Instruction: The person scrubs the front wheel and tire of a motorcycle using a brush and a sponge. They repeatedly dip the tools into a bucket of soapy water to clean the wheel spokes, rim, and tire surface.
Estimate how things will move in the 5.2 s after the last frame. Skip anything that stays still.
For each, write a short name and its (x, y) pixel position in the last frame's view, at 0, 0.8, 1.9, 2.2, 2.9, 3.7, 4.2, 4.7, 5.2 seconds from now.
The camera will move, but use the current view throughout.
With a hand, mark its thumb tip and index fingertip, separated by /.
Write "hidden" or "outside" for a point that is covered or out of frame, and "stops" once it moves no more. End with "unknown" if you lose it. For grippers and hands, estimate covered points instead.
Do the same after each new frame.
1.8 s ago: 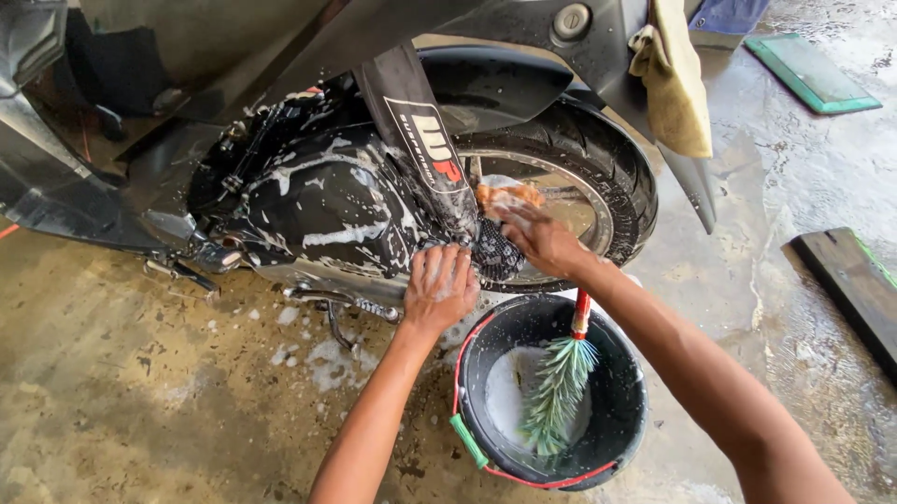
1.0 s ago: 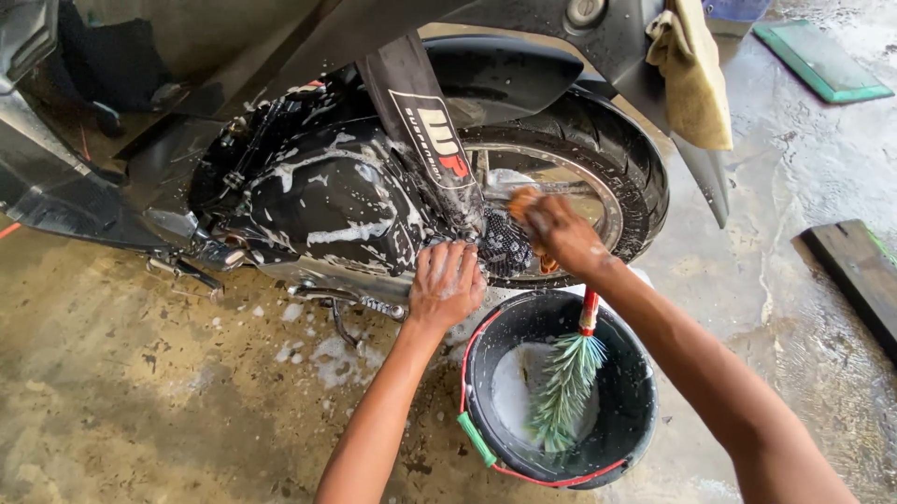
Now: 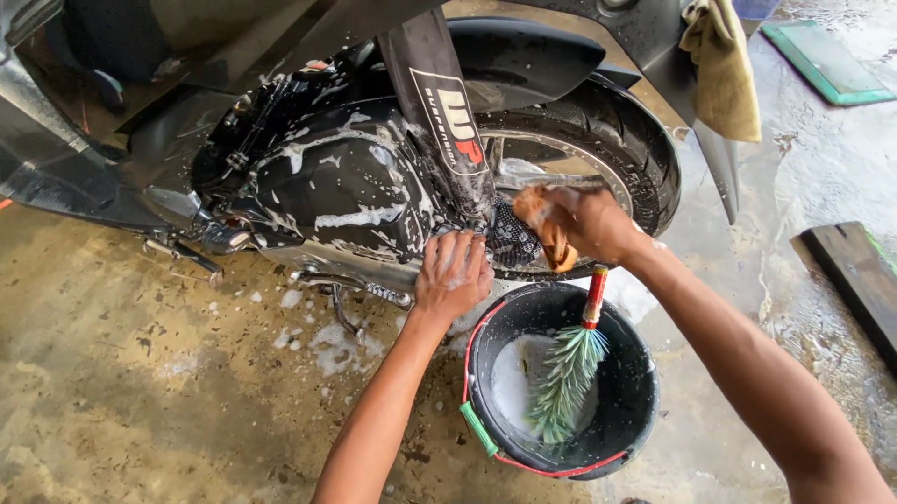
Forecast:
orange sponge: (540, 221) (503, 206) (494, 225) (519, 233) (516, 212) (476, 245) (453, 256) (514, 204) (505, 219)
left hand: (481, 254)/(480, 234) (478, 256)/(480, 224) (491, 260)/(481, 223) (497, 259)/(483, 226) (493, 268)/(490, 221) (446, 290)/(445, 263) (441, 283)/(440, 260) (476, 282)/(477, 248) (487, 281)/(489, 236)
right hand: (554, 215)/(547, 204) (501, 199)/(510, 163) (505, 234)/(499, 202) (531, 219)/(522, 195) (509, 247)/(514, 249) (442, 292)/(452, 281) (468, 257)/(450, 247) (522, 214)/(516, 186) (518, 237)/(513, 188)

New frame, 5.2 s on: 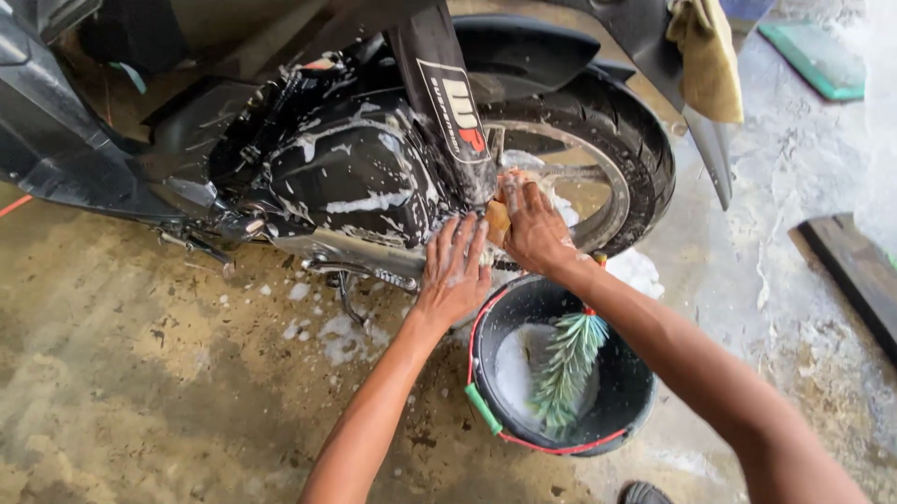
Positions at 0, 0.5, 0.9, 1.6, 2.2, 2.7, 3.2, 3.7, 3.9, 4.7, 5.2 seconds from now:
orange sponge: (500, 213) (498, 222) (485, 167) (463, 147) (474, 97) (473, 158) (472, 172) (520, 113) (497, 59) (491, 101) (476, 107)
left hand: (483, 271)/(485, 227) (483, 263)/(476, 226) (467, 239)/(464, 209) (449, 191)/(411, 144) (432, 183)/(399, 129) (437, 185)/(402, 132) (431, 190)/(411, 146) (438, 198)/(417, 151) (439, 186)/(410, 137) (437, 194)/(414, 144) (446, 198)/(422, 147)
right hand: (513, 230)/(507, 184) (497, 240)/(495, 196) (488, 188)/(505, 117) (463, 157)/(468, 82) (461, 106)/(481, 45) (462, 197)/(438, 172) (477, 206)/(474, 149) (512, 131)/(511, 83) (492, 126)/(476, 83) (482, 128)/(485, 40) (479, 130)/(473, 62)

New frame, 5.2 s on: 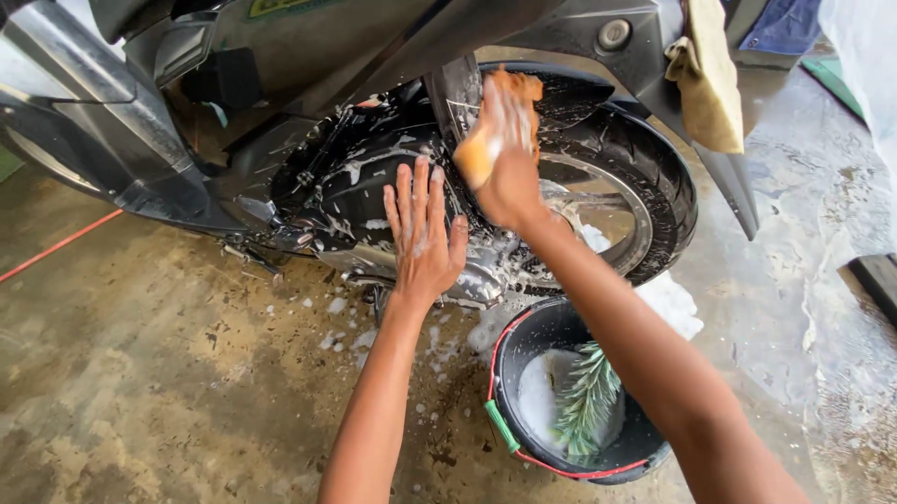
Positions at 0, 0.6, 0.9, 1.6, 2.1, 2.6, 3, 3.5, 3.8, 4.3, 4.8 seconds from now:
orange sponge: (491, 133) (532, 220) (531, 240) (492, 270) (559, 230) (526, 216) (512, 253) (514, 263) (490, 246) (489, 257) (487, 265)
left hand: (461, 214)/(440, 168) (470, 260)/(470, 219) (478, 275)/(480, 243) (465, 278)/(468, 256) (493, 283)/(485, 251) (477, 273)/(478, 277) (486, 255)/(482, 242) (483, 250)/(490, 244) (481, 245)/(487, 238) (509, 292)/(487, 257) (492, 284)/(485, 267)
right hand: (493, 154)/(489, 94) (548, 248)/(548, 232) (550, 268)/(537, 216) (506, 298)/(498, 286) (576, 234)/(558, 200) (537, 229)/(533, 221) (525, 264)/(522, 218) (532, 268)/(542, 249) (494, 303)/(490, 266) (520, 300)/(511, 278) (563, 293)/(570, 257)

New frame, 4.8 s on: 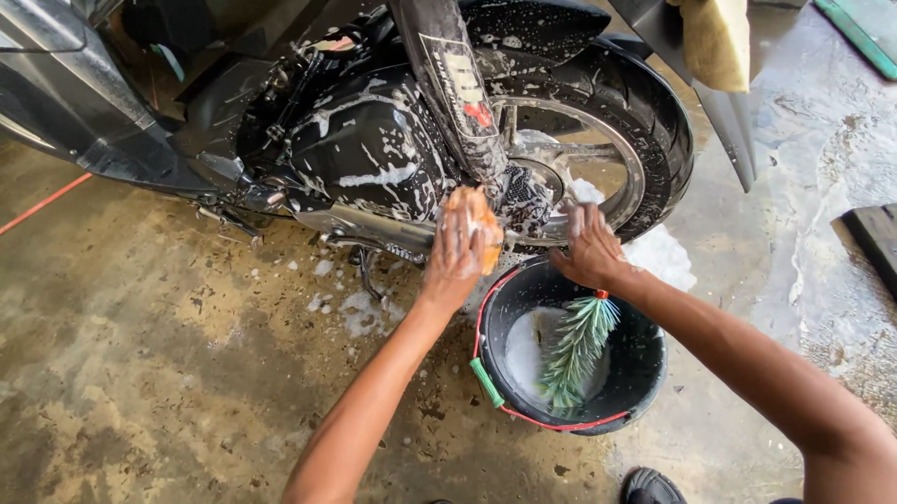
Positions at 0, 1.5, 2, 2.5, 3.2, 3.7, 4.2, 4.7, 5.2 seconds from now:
orange sponge: (478, 225) (538, 186) (592, 297) (591, 279) (626, 275) (563, 167) (529, 185) (495, 194) (491, 187)
small wooden-handled paintbrush: hidden hidden hidden hidden (666, 258) (600, 152) (565, 166) (559, 161) (579, 151)
black bucket with red handle: (569, 343) (569, 343) (569, 343) (632, 305) (693, 299) (713, 298) stops
left hand: (483, 244)/(476, 228) (541, 208)/(543, 200) (588, 310)/(588, 290) (582, 291)/(581, 276) (602, 272)/(604, 267) (541, 183)/(542, 172) (503, 211)/(512, 199) (474, 213)/(465, 203) (483, 206)/(469, 188)
right hand: (556, 253)/(565, 216) (601, 298)/(594, 282) (602, 321)/(598, 310) (622, 307)/(615, 294) (668, 278)/(673, 281) (577, 170)/(576, 162) (552, 173)/(551, 164) (555, 170)/(546, 162) (562, 170)/(560, 170)

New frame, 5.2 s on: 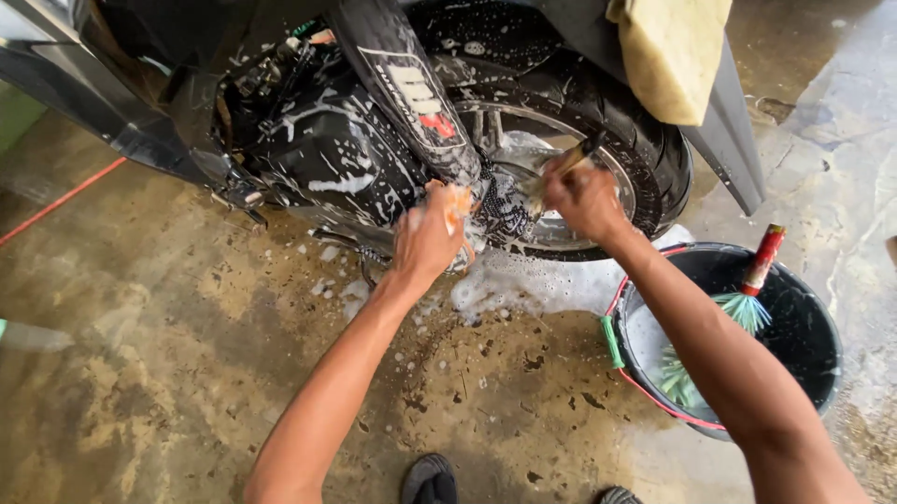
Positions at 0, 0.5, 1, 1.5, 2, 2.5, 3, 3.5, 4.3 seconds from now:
orange sponge: (453, 207) (465, 210) (462, 222) (575, 241) (645, 334) (627, 332) stops
small wooden-handled paintbrush: (561, 168) (557, 183) (551, 175) (623, 216) (710, 292) (592, 187) (563, 201) (561, 234) (543, 254)
left hand: (455, 223)/(443, 202) (483, 231)/(493, 216) (483, 244)/(481, 222) (577, 285)/(587, 246) (634, 332)/(653, 314) (530, 221)/(506, 186) (505, 243)/(500, 195) (496, 241)/(503, 195) (493, 244)/(504, 200)
right hand: (538, 190)/(540, 188) (533, 205)/(551, 215) (522, 190)/(528, 193) (603, 237)/(607, 242) (707, 315)/(725, 309) (568, 196)/(572, 177) (544, 196)/(547, 186) (540, 222)/(549, 215) (528, 240)/(525, 237)

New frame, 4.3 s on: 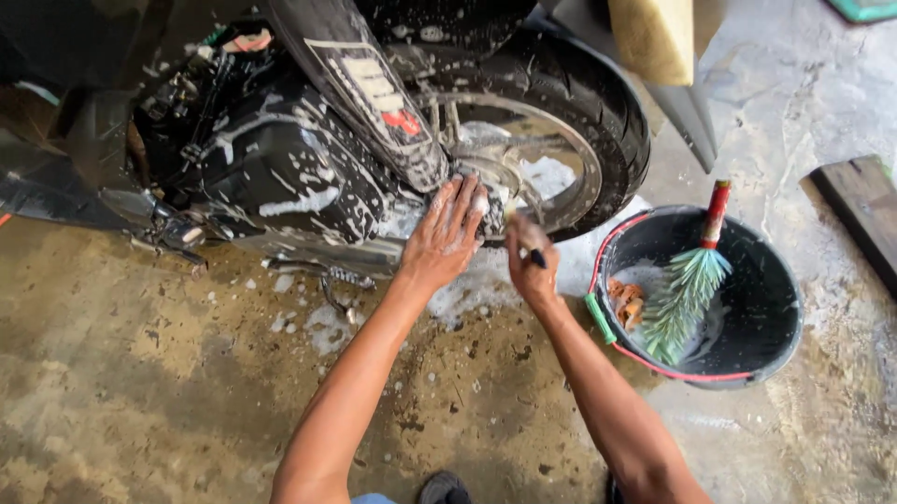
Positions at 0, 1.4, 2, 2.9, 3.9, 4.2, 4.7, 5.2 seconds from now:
small wooden-handled paintbrush: (526, 238) (549, 185) (557, 190) (545, 190) (560, 209) (528, 186) (579, 204) (561, 200)
right hand: (508, 227)/(505, 224) (524, 189)/(524, 178) (533, 191)/(533, 185) (508, 205)/(501, 195) (534, 179)/(536, 170) (512, 181)/(510, 179) (564, 180)/(567, 175) (546, 181)/(552, 167)

